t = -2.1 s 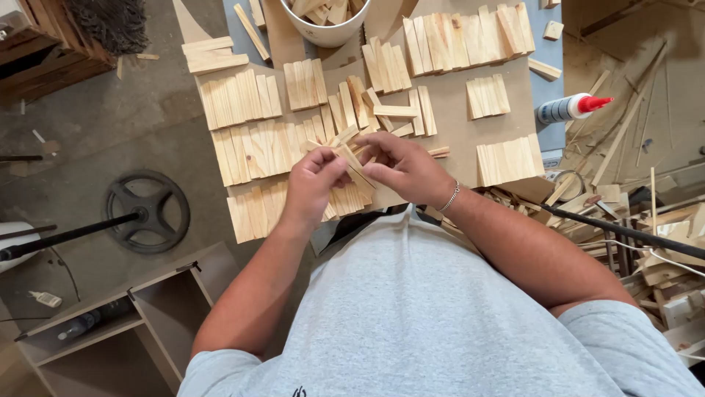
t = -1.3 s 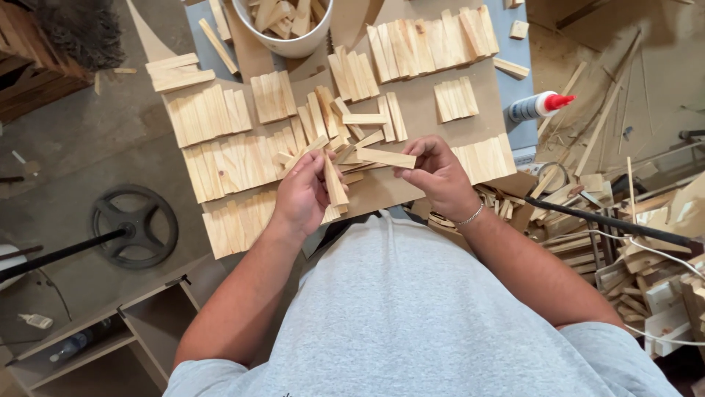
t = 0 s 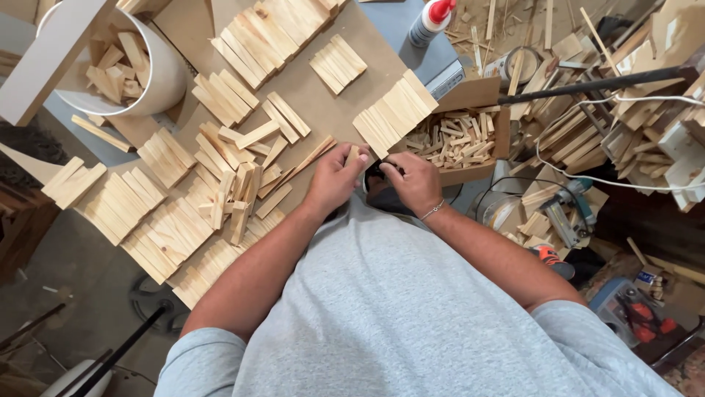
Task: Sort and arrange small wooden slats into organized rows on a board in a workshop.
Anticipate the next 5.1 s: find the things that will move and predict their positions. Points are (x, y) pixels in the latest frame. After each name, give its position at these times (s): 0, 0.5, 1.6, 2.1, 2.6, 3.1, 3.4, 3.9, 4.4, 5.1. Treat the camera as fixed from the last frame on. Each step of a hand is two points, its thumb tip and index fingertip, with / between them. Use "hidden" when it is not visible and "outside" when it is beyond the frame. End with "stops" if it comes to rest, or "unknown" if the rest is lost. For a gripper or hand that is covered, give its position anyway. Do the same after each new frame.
pale wooden slat: (352, 156) (353, 152) (367, 143) (369, 139) (305, 98) stops
pale wooden slat: hidden hidden hidden hidden (300, 195) (281, 183) (292, 148) (309, 91) stops
small set of side-by-side slats: (338, 64) (338, 64) (338, 64) (338, 64) (338, 64) (338, 64) (338, 64) (338, 64) (338, 64) (355, 44)
left hand: (365, 157)/(368, 153) (366, 158)/(365, 148) (369, 160)/(374, 141) (338, 171)/(339, 176) (275, 181)/(290, 176) (243, 181)/(252, 169) (252, 181)/(256, 163) (282, 169)/(279, 163) (225, 196)/(227, 194) (205, 222)/(208, 219)
right hand: (381, 164)/(386, 164) (385, 162)/(390, 159) (433, 99)/(437, 91) (375, 164)/(386, 163) (315, 126)/(320, 116) (280, 195)/(282, 197) (297, 183)/(298, 174) (324, 105)/(327, 100) (315, 123)/(316, 112) (345, 73)/(369, 58)

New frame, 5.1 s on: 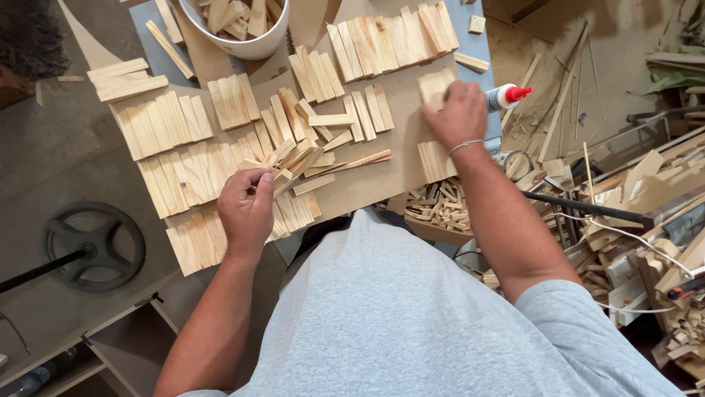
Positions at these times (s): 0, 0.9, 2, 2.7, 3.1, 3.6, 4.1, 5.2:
narrow pine slat: hidden hidden (369, 141) (396, 108) stops
short pine slat: hidden hidden (280, 185) (306, 170) (349, 189) (409, 163) (415, 169) (419, 169)
left hand: (269, 174)/(272, 173) (297, 191)/(281, 176) (262, 150)/(268, 151) (294, 185)/(290, 153) (348, 205)/(353, 182) (425, 194)/(410, 189) (415, 195)/(423, 177) (347, 184)/(346, 176)
right hand: (422, 106)/(447, 103) (359, 140)/(370, 127) (384, 170)/(389, 162) (393, 135)/(400, 127) (366, 185)/(364, 178) (424, 199)/(418, 201) (416, 199)/(413, 196) (404, 208)/(398, 204)

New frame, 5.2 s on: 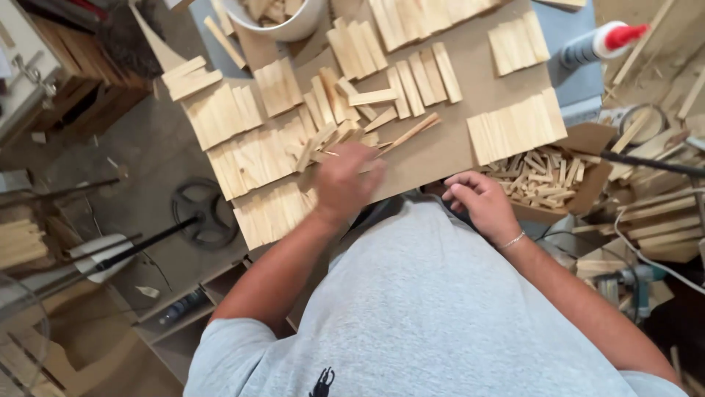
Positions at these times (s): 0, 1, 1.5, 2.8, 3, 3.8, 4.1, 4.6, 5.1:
grained wooden slat: hidden (380, 184) (393, 159) (471, 58) (467, 56) (376, 21) (380, 11) stops
small pine slat: hidden (349, 184) (371, 159) (335, 153) (322, 152) (285, 175) (260, 199) (255, 195) (257, 193)
left hand: (383, 164)/(381, 155) (356, 199)/(355, 185) (378, 162)/(382, 158) (349, 160)/(342, 155) (335, 158)/(329, 155) (297, 178)/(295, 179) (270, 198)/(271, 201) (265, 195)/(267, 194) (268, 195)/(269, 194)
right hand: (454, 187)/(448, 182) (386, 161)/(392, 160) (381, 179)/(379, 167) (467, 92)/(482, 81) (466, 83)/(479, 77) (383, 41)/(388, 41) (376, 39)/(383, 39) (383, 40)/(387, 39) (382, 39)/(389, 38)

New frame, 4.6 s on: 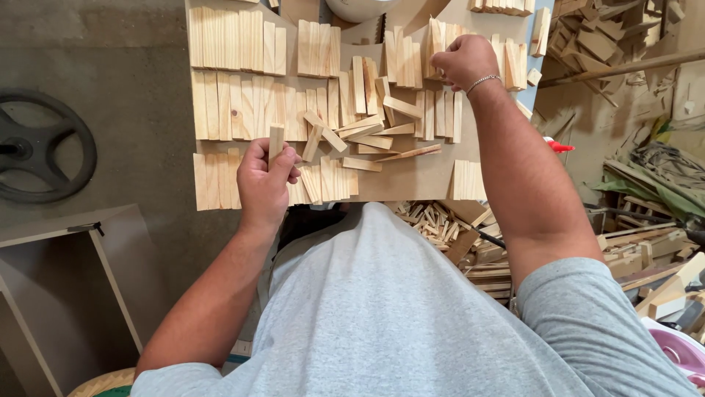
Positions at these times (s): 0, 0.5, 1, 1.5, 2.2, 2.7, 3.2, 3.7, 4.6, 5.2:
small pine slat: (275, 144) (278, 144) (280, 148) (343, 150) (433, 140) (456, 171) (460, 173) (469, 176) (480, 190) (473, 197)
left hand: (289, 149)/(288, 149) (292, 151)/(290, 150) (294, 154)/(291, 155) (328, 162)/(338, 148) (373, 158)/(376, 146) (369, 159)/(369, 155) (411, 185)/(414, 181) (462, 187)/(472, 188) (470, 202)/(461, 198) (475, 188)/(473, 184)
right hand: (438, 65)/(443, 66) (436, 63)/(445, 66) (435, 63)/(446, 64) (368, 148)/(363, 108) (446, 160)/(445, 150) (452, 192)/(460, 190) (476, 197)/(484, 197) (439, 212)/(448, 202) (453, 210)/(463, 207) (455, 207)/(464, 208)

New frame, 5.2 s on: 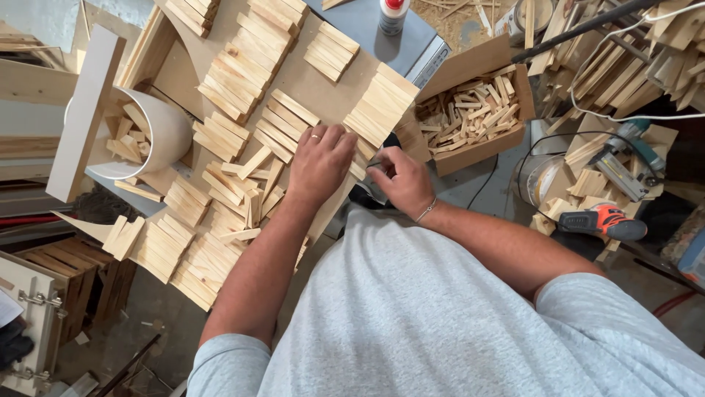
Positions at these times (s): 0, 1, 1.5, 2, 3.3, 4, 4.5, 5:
small pine slat: (361, 152) (358, 159) (356, 165) (345, 161) (293, 101) (297, 93) (278, 101) (256, 109)
left hand: (352, 146)/(349, 143) (352, 146)/(347, 142) (356, 141)/(350, 143) (341, 170)/(337, 158) (301, 225)/(299, 225) (268, 253)/(266, 253) (266, 258)/(264, 257) (263, 264)/(265, 265)
right hand: (368, 168)/(377, 157) (369, 155)/(377, 159) (375, 158)/(376, 154) (368, 178)/(372, 174) (309, 103)/(331, 105) (316, 91)/(313, 78) (298, 121)/(301, 107) (295, 122)/(297, 113)

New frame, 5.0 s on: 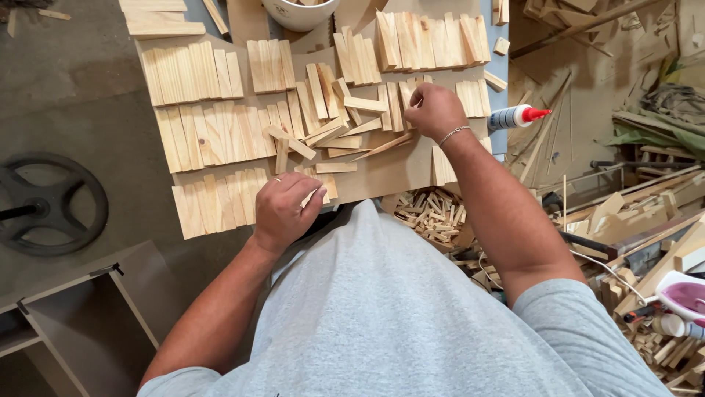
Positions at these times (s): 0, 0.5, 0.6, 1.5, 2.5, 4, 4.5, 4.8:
small pine slat: (427, 82) (432, 88) (432, 88) (432, 88) (441, 94) (442, 100) stops
light wooden slat: hidden hidden hidden (359, 148) (421, 100) (425, 105) (412, 101) (410, 104)
smooth pale slat: (366, 105) (366, 105) (366, 105) (366, 105) (397, 122) (400, 115) hidden hidden
left hand: (322, 187)/(321, 189) (323, 184)/(321, 186) (322, 184)/(319, 186) (330, 145)/(321, 129) (399, 100)/(394, 111) (411, 85)/(411, 93) (398, 123)/(395, 124) (396, 124)/(392, 125)
right hand: (410, 113)/(414, 108) (406, 110)/(407, 109) (412, 106)/(410, 105) (378, 158)/(383, 149) (425, 124)/(426, 115) (427, 137)/(430, 141) (412, 126)/(416, 126) (425, 124)/(420, 121)

